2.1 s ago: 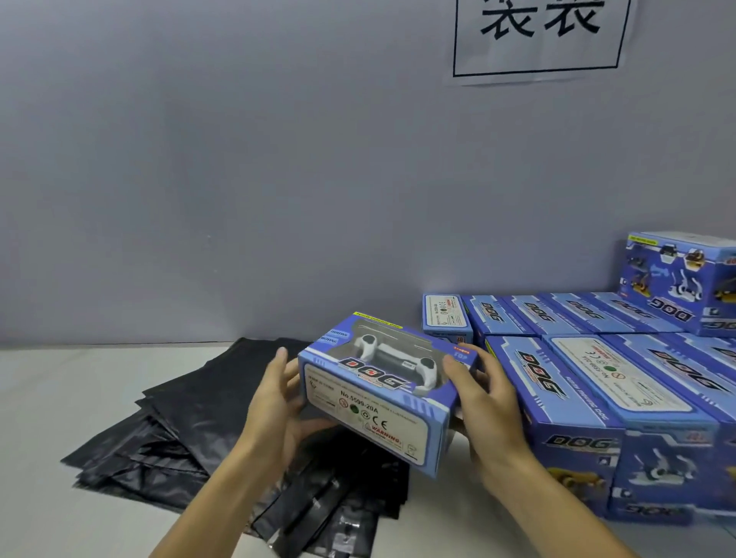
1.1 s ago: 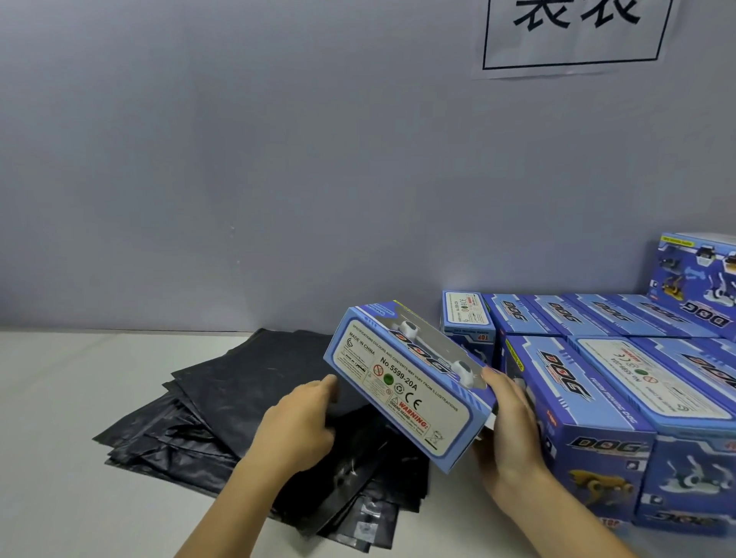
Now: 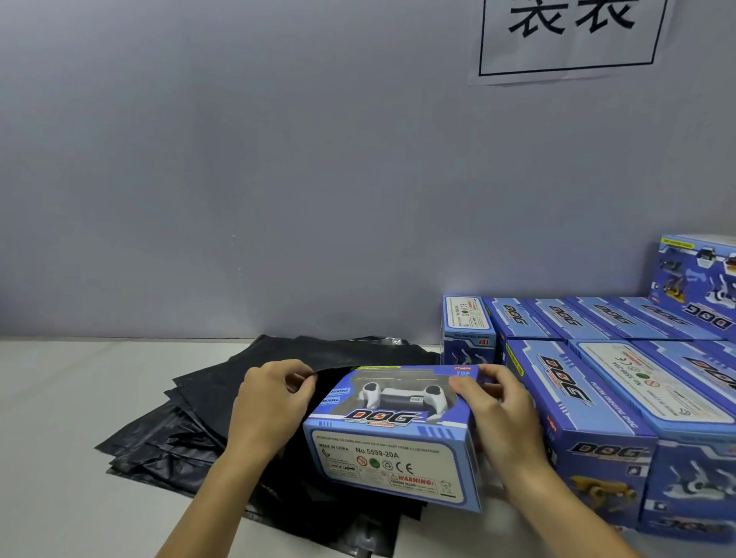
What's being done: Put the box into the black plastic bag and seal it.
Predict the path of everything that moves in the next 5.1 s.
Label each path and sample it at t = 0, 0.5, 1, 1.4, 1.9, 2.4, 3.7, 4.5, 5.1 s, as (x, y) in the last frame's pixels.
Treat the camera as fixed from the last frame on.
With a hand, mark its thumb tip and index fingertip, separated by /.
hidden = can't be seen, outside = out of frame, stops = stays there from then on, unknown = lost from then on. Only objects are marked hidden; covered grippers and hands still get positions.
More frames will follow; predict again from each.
blue DOG toy box: (393, 431) (395, 426) (408, 427) (426, 423) (432, 440) (404, 449) hidden hidden hidden
black plastic mailer bag: (287, 397) (280, 394) (313, 385) (339, 374) (372, 378) (376, 392) (367, 418) (364, 419) (356, 424)
left hand: (312, 373)/(315, 376) (330, 378)/(335, 381) (356, 382)/(363, 382) (365, 365)/(374, 375) (394, 386)/(407, 366) (405, 407)/(400, 376) (320, 408)/(336, 354) (300, 416)/(323, 352) (282, 447)/(308, 455)
right hand: (452, 376)/(464, 372) (446, 380)/(463, 371) (444, 385)/(464, 382) (455, 384)/(478, 389) (448, 393)/(477, 392) (401, 429)/(430, 395) (424, 424)/(418, 425) (435, 432)/(428, 397) (437, 446)/(416, 458)

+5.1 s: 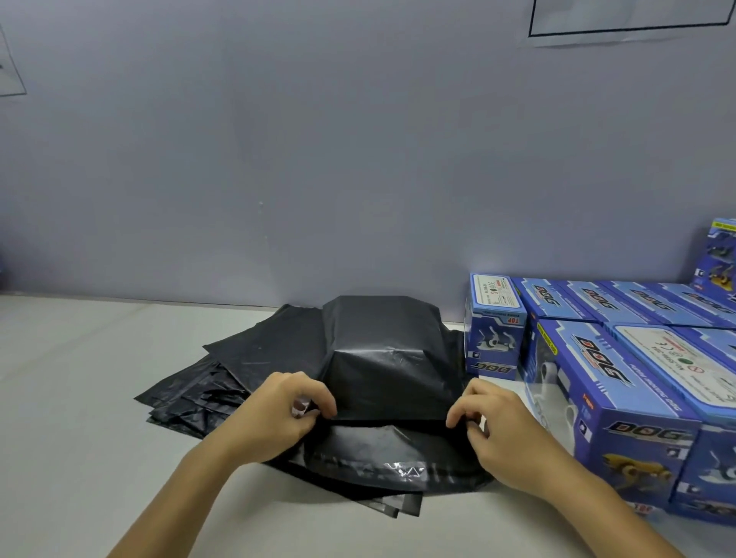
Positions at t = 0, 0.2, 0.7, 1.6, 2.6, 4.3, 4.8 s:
black plastic mailer bag: (385, 391) (384, 391) (383, 369) (387, 371) (375, 375) hidden hidden
left hand: (311, 409)/(336, 417) (276, 412)/(330, 424) (317, 390)/(329, 380) (299, 337)/(316, 342) (314, 371)/(327, 365) unknown
right hand: (463, 418)/(442, 427) (474, 422)/(440, 426) (453, 435)/(444, 438) (475, 359)/(462, 368) (424, 398)/(417, 393) unknown

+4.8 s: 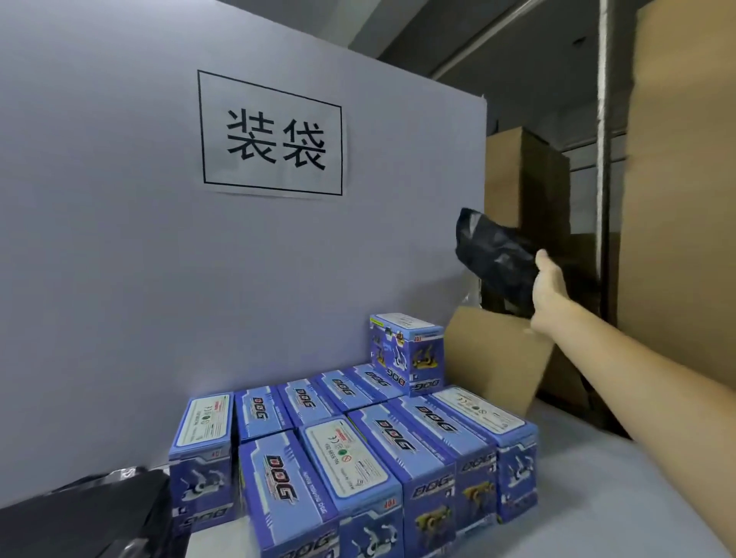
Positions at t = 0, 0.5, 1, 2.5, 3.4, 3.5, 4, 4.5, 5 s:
blue DOG toy box: (406, 351) (406, 351) hidden (45, 552) outside outside (102, 554) outside outside
black plastic mailer bag: (81, 520) (81, 520) (81, 520) (81, 520) (81, 520) outside outside outside outside

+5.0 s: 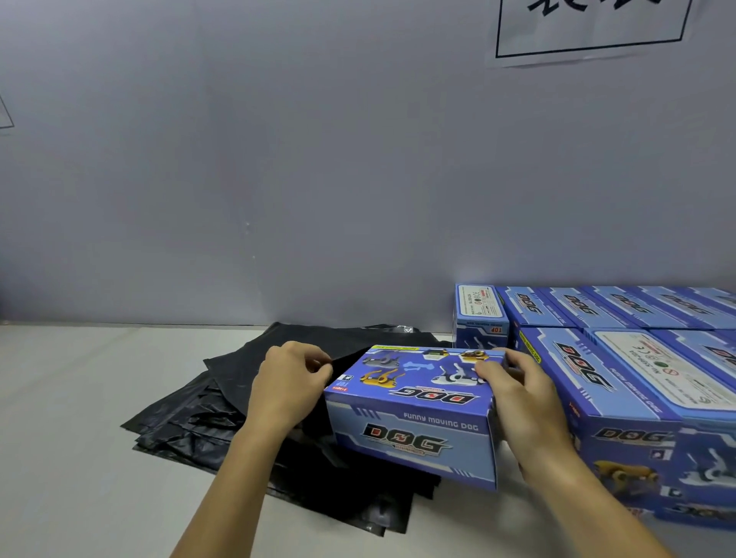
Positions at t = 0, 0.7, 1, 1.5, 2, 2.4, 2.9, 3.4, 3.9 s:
blue DOG toy box: (416, 411) (419, 414) (431, 418) (440, 408) (419, 409) (398, 424) (410, 422) stops
black plastic mailer bag: (311, 385) (321, 378) (348, 354) (361, 339) (351, 358) (367, 362) (381, 377) (387, 375) (399, 379)
left hand: (322, 363)/(332, 361) (361, 360)/(370, 358) (391, 368)/(404, 359) (410, 360)/(428, 352) (393, 352)/(406, 346) (397, 383)/(413, 368) (331, 326)/(304, 340) (374, 362)/(362, 374) (380, 360)/(356, 356)
right hand: (477, 356)/(486, 348) (455, 372)/(473, 367) (452, 379)/(476, 366) (445, 378)/(475, 362) (379, 435)/(447, 351) (387, 413)/(431, 352) (416, 397)/(454, 388) (414, 394)/(437, 379) (432, 390)/(454, 372)

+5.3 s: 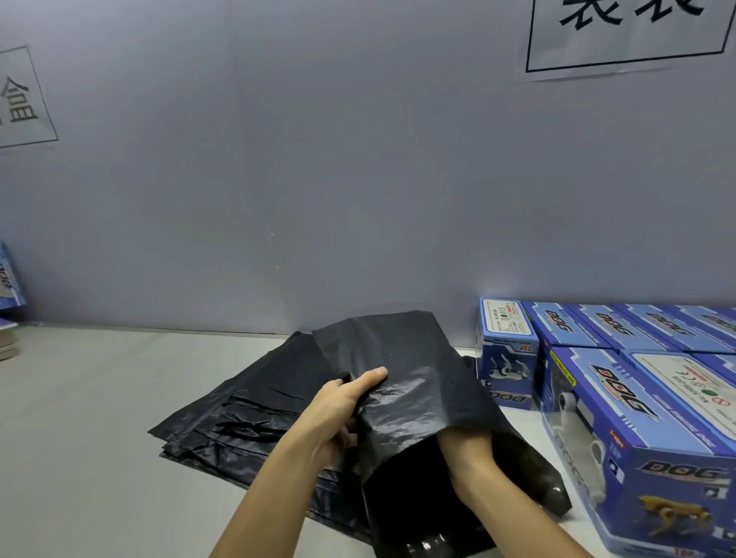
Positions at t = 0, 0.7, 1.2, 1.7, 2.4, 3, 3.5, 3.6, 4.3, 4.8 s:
black plastic mailer bag: (420, 408) (403, 430) (399, 430) (402, 429) (387, 393) (395, 388) (397, 404) (395, 409) stops
left hand: (393, 368)/(383, 382) (371, 370)/(373, 357) (352, 430)/(356, 434) (299, 431)/(343, 437) (328, 414)/(331, 413) (327, 380)/(338, 356) (322, 369)/(332, 393) (329, 385)/(326, 417) (330, 391)/(337, 368) (373, 397)/(370, 398)
right hand: (456, 427)/(457, 421) (498, 361)/(485, 375) (453, 438)/(440, 446) (514, 447)/(467, 433) (471, 435)/(464, 430) (481, 401)/(467, 389) (478, 402)/(473, 425) (469, 418)/(474, 447) (453, 432)/(463, 396) (434, 429)/(422, 385)

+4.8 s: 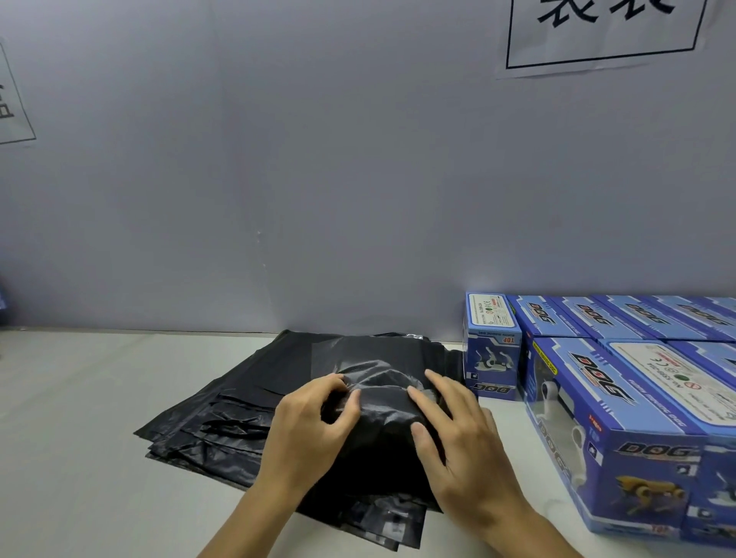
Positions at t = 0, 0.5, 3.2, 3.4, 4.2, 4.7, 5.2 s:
blue DOG toy box: (615, 430) (615, 430) (615, 430) (615, 430) (594, 438) (524, 398) (453, 428)
left hand: (359, 391)/(357, 392) (338, 388)/(347, 384) unknown
right hand: (419, 420)/(407, 378) (420, 408)/(429, 376) (647, 329)/(629, 309) (545, 355)/(540, 319) (536, 392)/(525, 377) (530, 344)/(516, 304) (479, 366)/(469, 345)

